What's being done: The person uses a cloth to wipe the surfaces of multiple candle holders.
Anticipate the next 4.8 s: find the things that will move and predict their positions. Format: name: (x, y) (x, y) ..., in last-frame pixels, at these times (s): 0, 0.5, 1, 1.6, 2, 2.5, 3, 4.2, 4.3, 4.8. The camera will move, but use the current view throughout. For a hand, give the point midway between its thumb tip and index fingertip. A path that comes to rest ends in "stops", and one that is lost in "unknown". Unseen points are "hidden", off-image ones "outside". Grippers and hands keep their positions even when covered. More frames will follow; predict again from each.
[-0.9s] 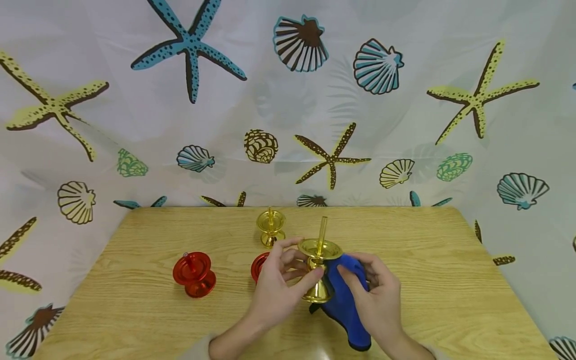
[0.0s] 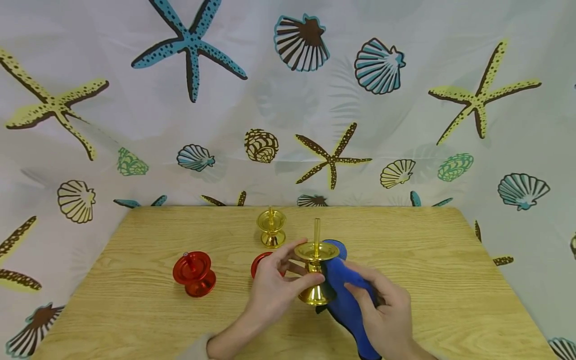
gold candle holder: (315, 267) (317, 269) (317, 265) (320, 273) (315, 267) (316, 273) (287, 269) (188, 225) (189, 227) (192, 232)
blue cloth with black trim: (347, 298) (348, 302) (343, 300) (344, 305) (349, 297) (349, 298) (345, 289) (351, 257) (351, 255) (358, 257)
left hand: (300, 248) (300, 250) (298, 245) (303, 251) (300, 248) (299, 252) (268, 252) (181, 214) (183, 216) (187, 221)
right hand: (325, 264) (321, 264) (315, 255) (318, 258) (326, 266) (323, 264) (331, 244) (342, 217) (343, 216) (347, 218)

